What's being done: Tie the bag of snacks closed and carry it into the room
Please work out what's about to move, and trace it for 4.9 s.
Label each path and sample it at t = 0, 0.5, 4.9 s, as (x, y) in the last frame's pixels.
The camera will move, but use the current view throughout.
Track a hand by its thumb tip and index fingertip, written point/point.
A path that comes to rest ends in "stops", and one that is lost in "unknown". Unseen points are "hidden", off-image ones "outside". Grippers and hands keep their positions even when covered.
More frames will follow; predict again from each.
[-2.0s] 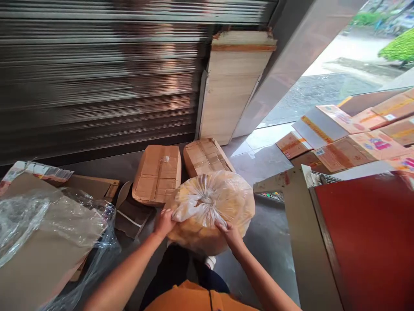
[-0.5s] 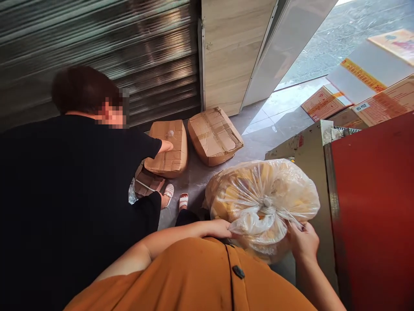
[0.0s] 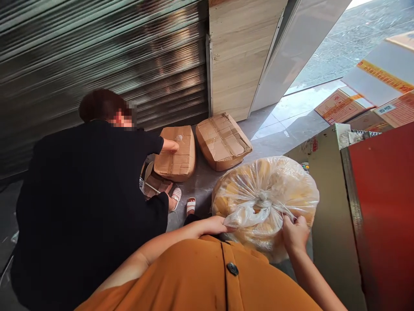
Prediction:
large clear plastic bag of yellow snacks: (264, 207) (263, 206) (275, 201)
right hand: (281, 214)/(288, 220) (280, 213)/(287, 219) (293, 205)/(310, 208)

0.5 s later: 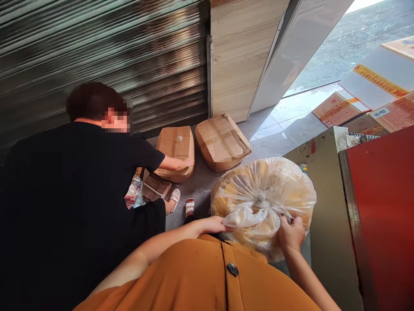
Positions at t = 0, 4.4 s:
large clear plastic bag of yellow snacks: (263, 207) (275, 202)
right hand: (280, 214)/(287, 220) (293, 207)/(310, 210)

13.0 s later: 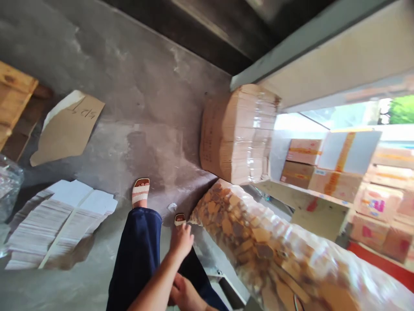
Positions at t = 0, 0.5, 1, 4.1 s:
large clear plastic bag of yellow snacks: (285, 257) (285, 257) (285, 257) outside

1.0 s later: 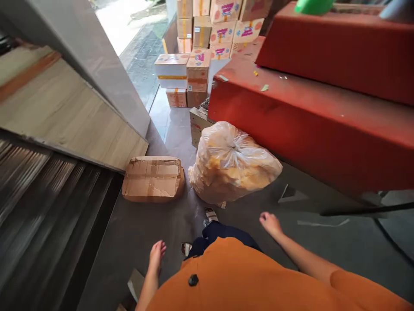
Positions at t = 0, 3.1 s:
large clear plastic bag of yellow snacks: (230, 164) outside
left hand: (164, 241)/(165, 242) outside
right hand: (259, 215)/(260, 218) outside

